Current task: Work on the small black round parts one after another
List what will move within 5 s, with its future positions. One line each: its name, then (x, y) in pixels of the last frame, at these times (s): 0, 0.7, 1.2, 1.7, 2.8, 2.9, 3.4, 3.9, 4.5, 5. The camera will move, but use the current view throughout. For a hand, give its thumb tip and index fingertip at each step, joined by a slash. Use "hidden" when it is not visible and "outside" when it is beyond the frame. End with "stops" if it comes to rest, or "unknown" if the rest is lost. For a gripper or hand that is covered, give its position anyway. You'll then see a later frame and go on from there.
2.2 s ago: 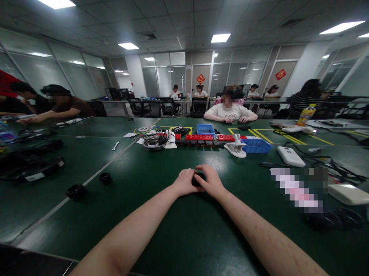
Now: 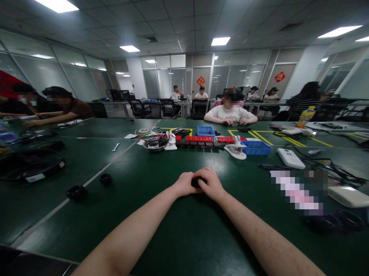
black round inner ring part: (197, 181) (201, 178) (198, 182) (200, 178) (198, 180) (199, 179) (205, 169) (206, 175) stops
black round outer ring part: (194, 183) (197, 184) (196, 184) (196, 184) (195, 182) (195, 182) (195, 178) (192, 176) (194, 180) (232, 209)
right hand: (200, 180)/(194, 179) (196, 176)/(199, 175) (201, 180)/(195, 182) (195, 179)/(196, 172) (200, 177)/(194, 176) (197, 177)/(196, 172) (203, 172)/(202, 164) (206, 176)/(205, 171) (193, 179)/(193, 181) (231, 215)/(229, 217)

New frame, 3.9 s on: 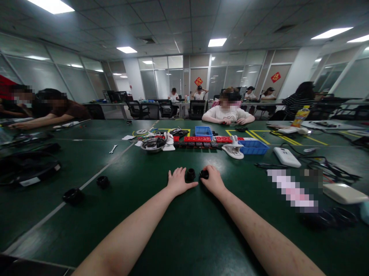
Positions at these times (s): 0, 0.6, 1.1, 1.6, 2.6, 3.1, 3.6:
black round inner ring part: (204, 175) (204, 174) (205, 174) (205, 174) (203, 174) (295, 249) outside
black round outer ring part: (190, 176) (192, 181) (229, 209) (330, 250) (334, 242) stops
left hand: (197, 183)/(186, 168) (194, 186)/(186, 170) (197, 196)/(188, 170) unknown
right hand: (204, 176)/(203, 171) (191, 180)/(191, 181) (228, 215)/(227, 217) (323, 238)/(335, 240) (199, 177)/(200, 172) (291, 250)/(282, 230) outside

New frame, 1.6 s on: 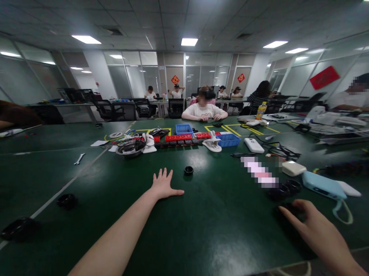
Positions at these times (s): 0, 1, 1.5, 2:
black round inner ring part: (189, 170) (187, 171) (265, 220) (323, 209)
right hand: (282, 206)/(290, 205) (183, 175)/(184, 170) (263, 222)/(255, 207) (314, 205)/(327, 201)

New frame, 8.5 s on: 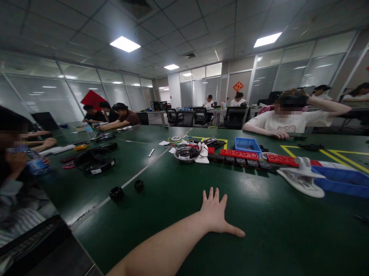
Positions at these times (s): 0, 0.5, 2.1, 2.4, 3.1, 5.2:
black round threaded fitting: (116, 194) (116, 194) hidden hidden (294, 263) (302, 262)

